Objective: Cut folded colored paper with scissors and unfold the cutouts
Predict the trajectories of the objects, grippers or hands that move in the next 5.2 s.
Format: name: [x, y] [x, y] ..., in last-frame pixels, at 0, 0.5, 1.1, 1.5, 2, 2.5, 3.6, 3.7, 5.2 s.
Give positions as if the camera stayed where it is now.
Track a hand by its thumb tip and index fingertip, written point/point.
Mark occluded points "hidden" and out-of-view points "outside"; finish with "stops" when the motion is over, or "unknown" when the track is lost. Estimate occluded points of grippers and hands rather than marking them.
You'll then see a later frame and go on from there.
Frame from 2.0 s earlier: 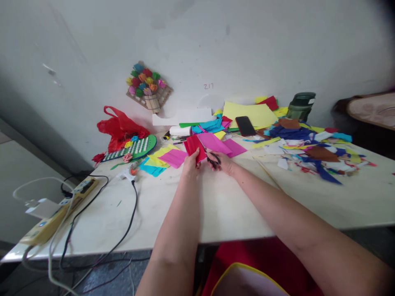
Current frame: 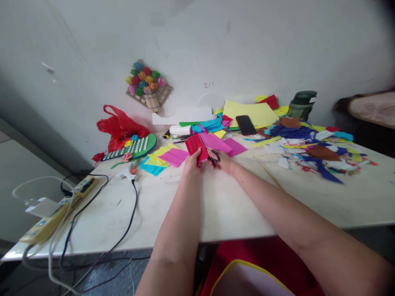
black-handled scissors: [210, 155] [211, 156] [210, 155] [210, 155] [210, 155] [211, 155] [225, 149] [222, 153] [224, 155]
red paper square: [196, 148] [195, 147] [195, 147] [196, 148] [195, 148] [194, 147] [192, 148] [193, 149] [197, 159]
large magenta paper sheet: [215, 142] [215, 142] [215, 146] [215, 145] [215, 145] [213, 145] [210, 148] [211, 149] [206, 151]
right hand: [207, 151]/[209, 158] [206, 151]/[208, 158] [207, 149]/[208, 158] [207, 149]/[208, 158] [207, 150]/[206, 157] [208, 151]/[206, 158] [218, 149]/[221, 151] [219, 154]/[224, 153] [201, 164]/[202, 168]

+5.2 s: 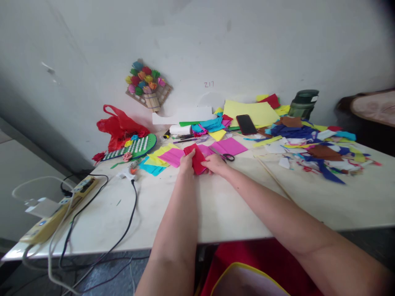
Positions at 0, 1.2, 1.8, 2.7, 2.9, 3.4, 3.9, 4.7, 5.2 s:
black-handled scissors: [224, 155] [219, 158] [218, 156] [219, 154] [219, 157] [221, 159] [223, 158] [216, 159] [216, 159]
right hand: [201, 164]/[202, 168] [224, 158]/[225, 153] [222, 160]/[222, 156] [210, 153]/[213, 155] [212, 158]/[218, 160] [217, 157]/[225, 164] [219, 156]/[225, 163] [207, 157]/[215, 161] [206, 156]/[213, 160]

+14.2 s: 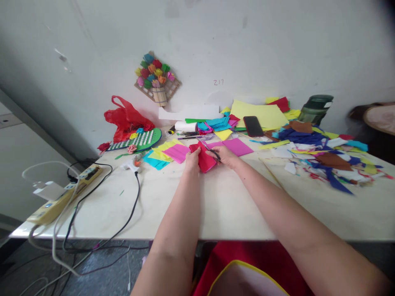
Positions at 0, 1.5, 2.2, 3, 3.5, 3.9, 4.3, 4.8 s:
black-handled scissors: [215, 155] [226, 155] [226, 157] stops
red paper square: [204, 157] [203, 156] [208, 151] [211, 146] [206, 145] stops
large magenta paper sheet: [214, 146] [212, 162] stops
left hand: [201, 147]/[200, 147] [202, 144]/[200, 145] [209, 146]/[205, 145] [208, 145]/[205, 150] [201, 143]/[198, 146] stops
right hand: [205, 154]/[211, 156] [227, 158]/[229, 154] [213, 149]/[220, 155] [220, 143]/[226, 151] [216, 149]/[215, 143] [213, 158]/[212, 138] [214, 157]/[211, 140] [217, 153]/[213, 140]

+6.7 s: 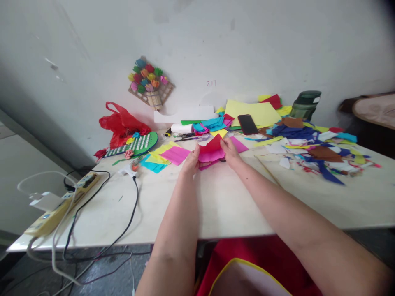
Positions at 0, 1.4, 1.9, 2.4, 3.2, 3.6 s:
red paper square: [210, 147] [213, 145] [211, 147] [212, 156] [212, 158] [213, 154]
large magenta paper sheet: [207, 164] [207, 164] [207, 164] [207, 164] [200, 150] [200, 150]
small magenta paper square: [211, 156] [195, 152] [174, 148] [174, 150] [174, 153] [174, 153]
left hand: [198, 142]/[209, 147] [194, 148]/[197, 148] [175, 147]/[178, 146] unknown
right hand: [220, 140]/[221, 144] [223, 140]/[223, 142] [221, 142]/[223, 144] [223, 138]/[222, 147] [219, 151]/[217, 149] [223, 150]/[221, 148]

